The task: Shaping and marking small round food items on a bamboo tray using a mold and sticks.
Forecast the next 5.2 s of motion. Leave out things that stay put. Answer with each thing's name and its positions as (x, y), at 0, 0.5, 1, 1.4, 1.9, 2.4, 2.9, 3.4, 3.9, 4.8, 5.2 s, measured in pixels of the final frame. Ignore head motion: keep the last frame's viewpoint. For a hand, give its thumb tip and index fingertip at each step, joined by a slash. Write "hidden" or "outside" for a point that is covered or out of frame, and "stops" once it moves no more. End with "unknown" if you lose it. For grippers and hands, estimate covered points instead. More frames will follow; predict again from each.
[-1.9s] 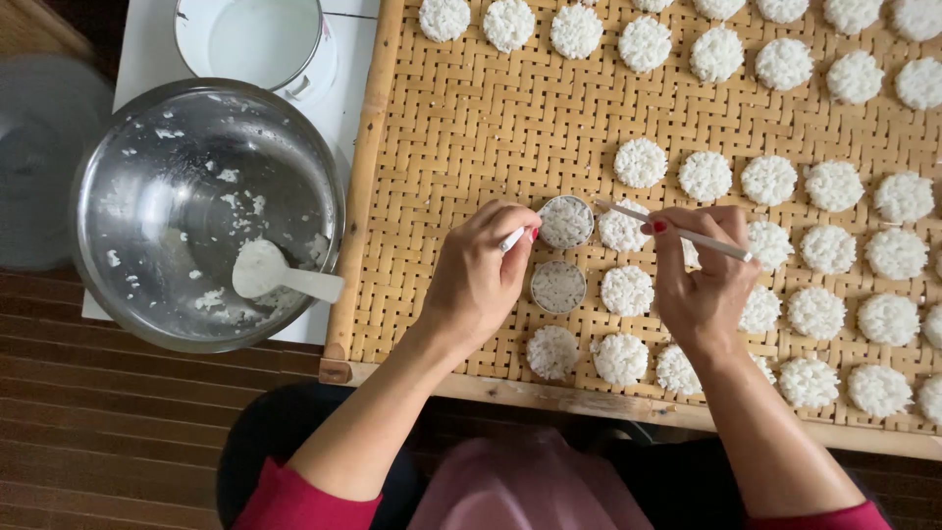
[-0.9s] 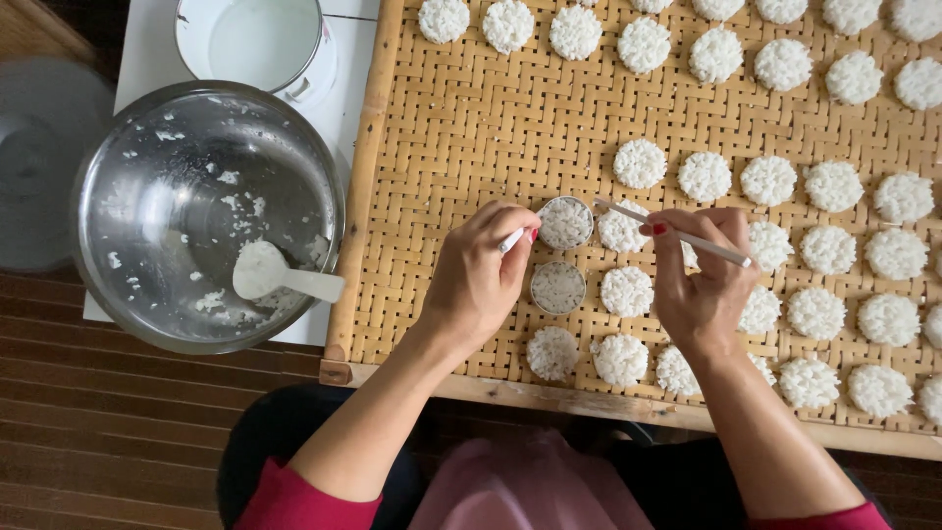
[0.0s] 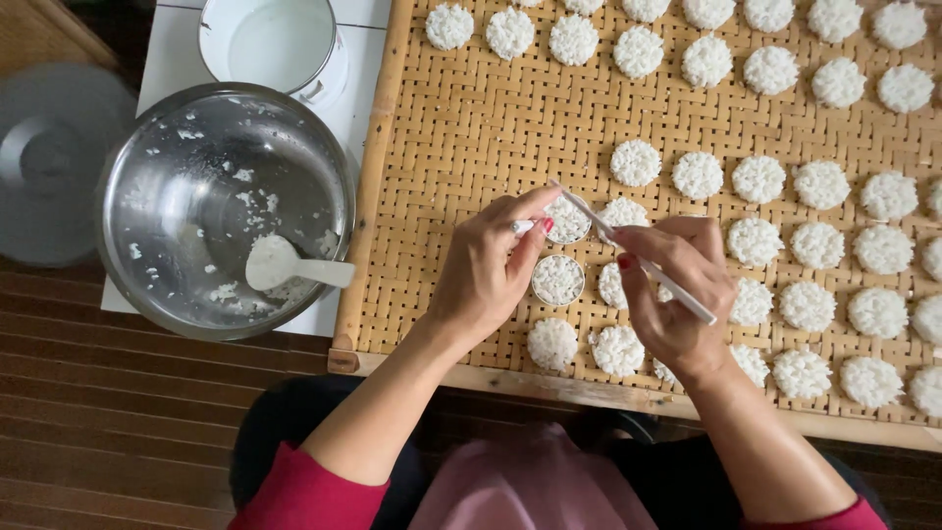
steel mixing bowl: (227, 211) (227, 211) (227, 211) (227, 211) (227, 211) (227, 211) (227, 211) (227, 211) (227, 211) (255, 178) (298, 154)
white rice paddle: (290, 266) (290, 266) (290, 266) (290, 266) (290, 266) (290, 266) (290, 266) (290, 266) (290, 266) (306, 224) (302, 166)
white chopstick: (524, 225) (486, 219) (462, 223) (461, 219) (459, 217) (459, 215) (459, 218) (445, 214) (402, 240) (187, 323) (252, 304)
white chopstick: (633, 252) (535, 237) (510, 245) (508, 241) (507, 239) (507, 238) (505, 236) (496, 234) (435, 248) (47, 198) (177, 215)
round ring mold: (558, 280) (558, 280) (567, 285) (567, 285) (566, 282) (584, 278) (599, 185) (581, 159) (563, 154) stops
left hand: (542, 217)/(560, 191) (503, 226)/(515, 208) (476, 226)/(488, 213) (476, 223)/(486, 208) (475, 221)/(485, 206) (474, 219)/(483, 203) (473, 217)/(485, 201) (460, 204)/(472, 182) (451, 219)/(461, 222) (102, 220)/(152, 240) (223, 227)/(213, 229)
right hand: (631, 248)/(619, 237) (576, 290)/(584, 254) (557, 309)/(571, 265) (544, 299)/(575, 252) (556, 308)/(571, 250) (570, 290)/(589, 248) (577, 196)/(613, 155) (564, 176)/(595, 128) (543, 236)/(549, 207) (335, 218)/(347, 207) (350, 191)/(336, 171)

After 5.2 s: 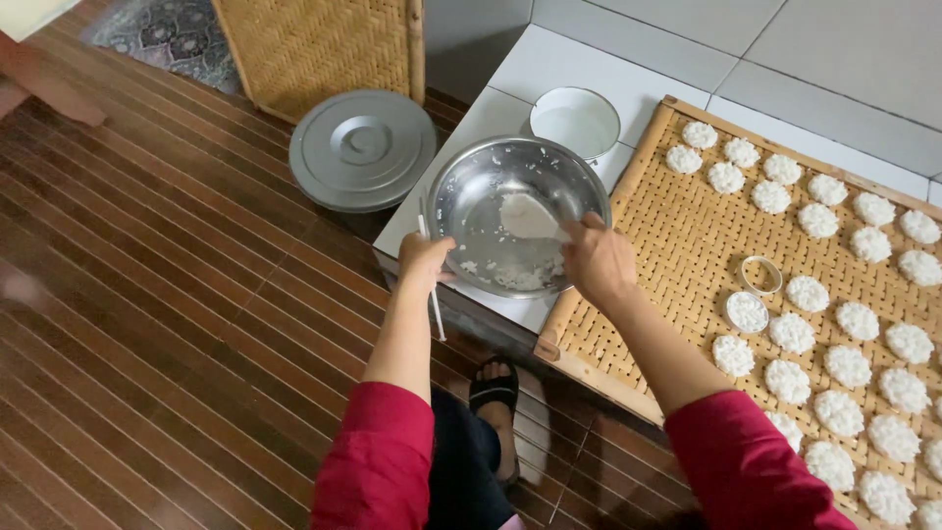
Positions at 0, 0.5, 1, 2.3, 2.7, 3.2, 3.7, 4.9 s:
steel mixing bowl: (518, 215) (568, 198) (694, 213) (704, 253) (716, 241) (722, 234) (733, 229) (744, 223)
white rice paddle: (536, 221) (599, 152) (624, 180) (679, 189) (699, 203) (697, 185) (692, 247) (726, 249)
white chopstick: (436, 309) (445, 213) (524, 213) (560, 214) (557, 216) (561, 219) (567, 220) (566, 225)
white chopstick: (424, 225) (450, 161) (542, 158) (576, 168) (569, 168) (571, 172) (575, 174) (568, 177)
left hand: (451, 244)/(435, 244) (470, 215)/(468, 231) (568, 196)/(548, 234) (611, 212)/(595, 236) (611, 207)/(601, 217) (619, 206)/(610, 214) (622, 206)/(606, 233) (621, 208)/(612, 199)
right hand: (569, 248)/(563, 231) (635, 203)/(626, 177) (699, 188)/(669, 182) (755, 210)/(733, 190) (764, 232)/(742, 209) (804, 208)/(779, 195) (748, 247)/(726, 248) (798, 256)/(783, 258)

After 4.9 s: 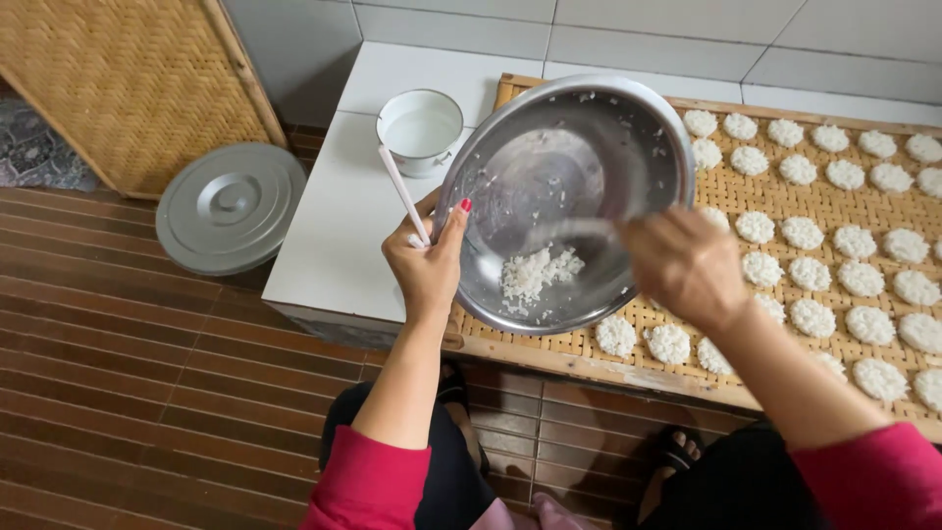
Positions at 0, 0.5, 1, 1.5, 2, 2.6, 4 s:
steel mixing bowl: (564, 205) (558, 211) (553, 209) (555, 215) (544, 218) (538, 222) (559, 198)
white rice paddle: (562, 231) (570, 142) (552, 268) (593, 258) (520, 283) (520, 297) (666, 236)
white chopstick: (415, 241) (429, 244) (428, 243) (434, 252) hidden hidden hidden
white chopstick: (403, 194) (425, 196) (418, 197) (430, 203) (430, 203) (425, 192) (445, 181)
left hand: (462, 213)/(455, 205) (466, 222)/(467, 231) (464, 217)/(464, 242) (469, 223)/(469, 242) (472, 224)/(473, 241) (471, 220)/(461, 214) (495, 204)/(491, 195)
right hand: (630, 221)/(621, 225) (662, 133)/(651, 121) (608, 294)/(596, 284) (641, 284)/(635, 273) (571, 299)/(562, 293) (566, 324)/(554, 308) (706, 266)/(695, 252)

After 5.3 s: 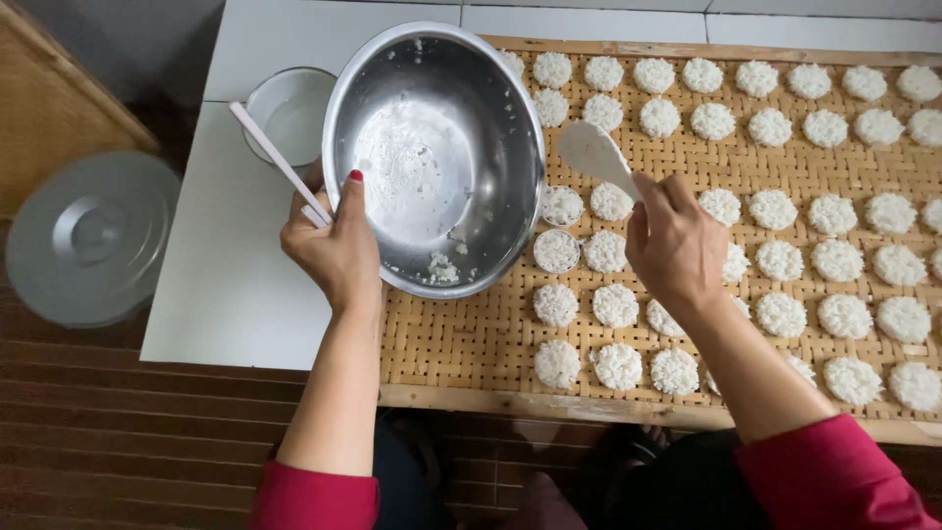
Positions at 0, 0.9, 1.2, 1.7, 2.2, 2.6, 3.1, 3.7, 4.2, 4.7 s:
steel mixing bowl: (434, 159) (461, 175) (432, 171) (436, 165) (417, 165) (406, 161) (414, 158) (413, 155) (469, 163) (471, 168)
white rice paddle: (601, 158) (467, 255) (459, 266) (434, 266) (527, 216) (593, 236) (580, 236) (592, 222) (535, 192) (465, 262)
white chopstick: hidden (322, 252) (323, 246) (311, 244) (300, 242) (291, 240) (296, 234) (297, 236) (347, 267) (329, 256)
white chopstick: (280, 162) (299, 196) (294, 190) (301, 183) (269, 185) (249, 185) (253, 176) (253, 181) (325, 216) (298, 203)
left hand: (355, 182)/(344, 167) (371, 205)/(367, 254) (354, 199)/(360, 243) (362, 198)/(370, 230) (342, 191)/(347, 200) (330, 187)/(336, 192) (335, 182)/(340, 182) (335, 184)/(341, 185) (384, 205)/(394, 211) (373, 199)/(370, 259)
right hand: (647, 200)/(637, 176) (525, 268)/(506, 252) (514, 293)/(500, 275) (495, 294)/(482, 275) (588, 255)/(575, 241) (643, 271)/(635, 252) (641, 264)/(618, 254) (644, 259)/(630, 245) (581, 228)/(570, 211) (525, 288)/(512, 265)

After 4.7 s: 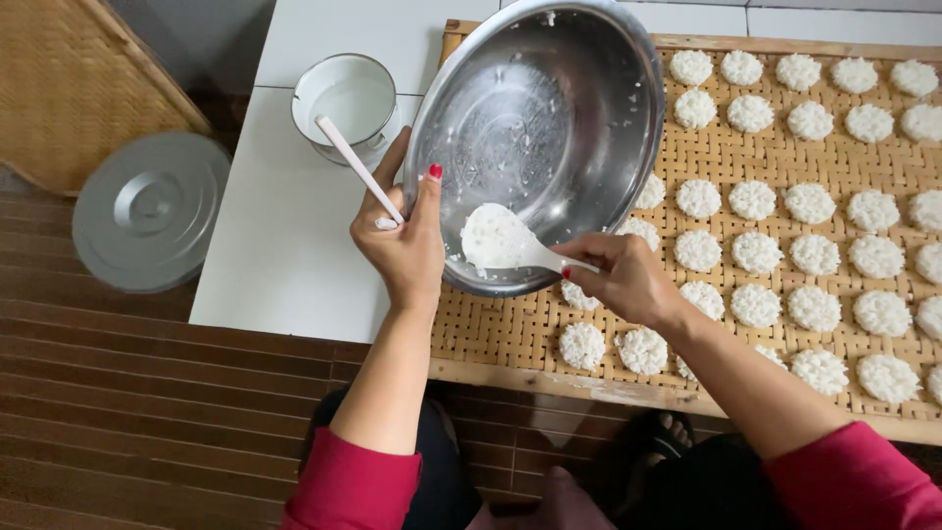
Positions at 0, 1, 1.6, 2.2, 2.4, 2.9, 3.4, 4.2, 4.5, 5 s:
steel mixing bowl: (533, 144) (420, 134) (402, 133) (367, 168) (320, 193) (301, 226) (302, 234) (289, 246) stops
white rice paddle: (512, 243) (641, 182) (629, 170) (501, 156) (349, 204) (299, 252) (328, 268) stops
white chopstick: (386, 224) (306, 224) (284, 223) (223, 227) (176, 246) (235, 302) (234, 331) (513, 345) (500, 270) (516, 239)
white chopstick: (361, 169) (261, 173) (237, 172) (185, 185) (137, 210) (149, 252) (170, 262) (576, 250) (699, 236) (687, 248)
left hand: (432, 170)/(424, 230) (349, 169)/(335, 159) (331, 175)/(311, 160) (278, 191)/(265, 192) (229, 211)/(217, 220) (219, 246)/(210, 259) (198, 260)/(213, 285) (547, 279)/(554, 320) (493, 236)/(513, 275) (479, 213)/(523, 239)
right hand: (570, 274)/(557, 250) (670, 235)/(667, 213) (673, 212)/(662, 196) (536, 212)/(533, 175) (399, 230)/(391, 219) (315, 274)/(313, 262) (423, 354)/(415, 342) (569, 270)/(558, 276) (727, 224)/(721, 225) (704, 241)/(683, 241)

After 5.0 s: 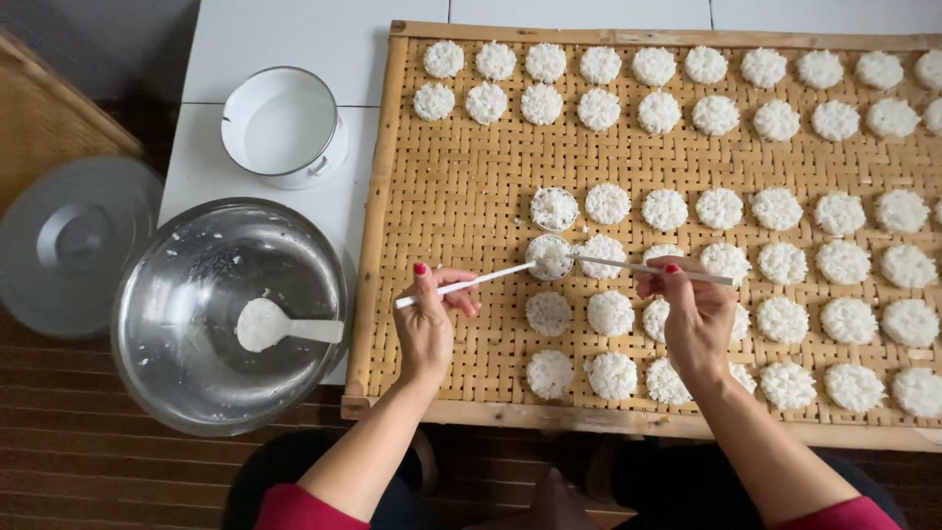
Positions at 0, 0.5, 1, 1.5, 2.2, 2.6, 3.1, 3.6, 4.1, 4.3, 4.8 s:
white chopstick: (465, 284) (478, 287) (490, 292) (486, 290) (488, 294) (491, 295) (493, 303) (497, 308) (499, 308) (500, 308) (498, 292)
white chopstick: (652, 269) (639, 281) (620, 299) (617, 310) (615, 303) (614, 311) (597, 318) (614, 330) (603, 325) (616, 321) (649, 286)
left hand: (418, 265)/(474, 279) (450, 282)/(493, 284) (472, 294)/(504, 293) (474, 285)/(502, 285) (487, 288)/(503, 291) (493, 290)/(507, 293) (497, 294)/(509, 300) (505, 298)/(513, 305) (506, 301)/(513, 306) (506, 302)/(513, 307) (500, 293)/(514, 286)
right hand: (670, 261)/(648, 261) (658, 281)/(634, 274) (628, 301)/(610, 296) (632, 314)/(610, 309) (626, 307)/(608, 303) (628, 311)/(608, 308) (609, 322)/(592, 320) (622, 329)/(606, 331) (610, 328)/(597, 327) (627, 325)/(609, 323) (661, 284)/(645, 281)

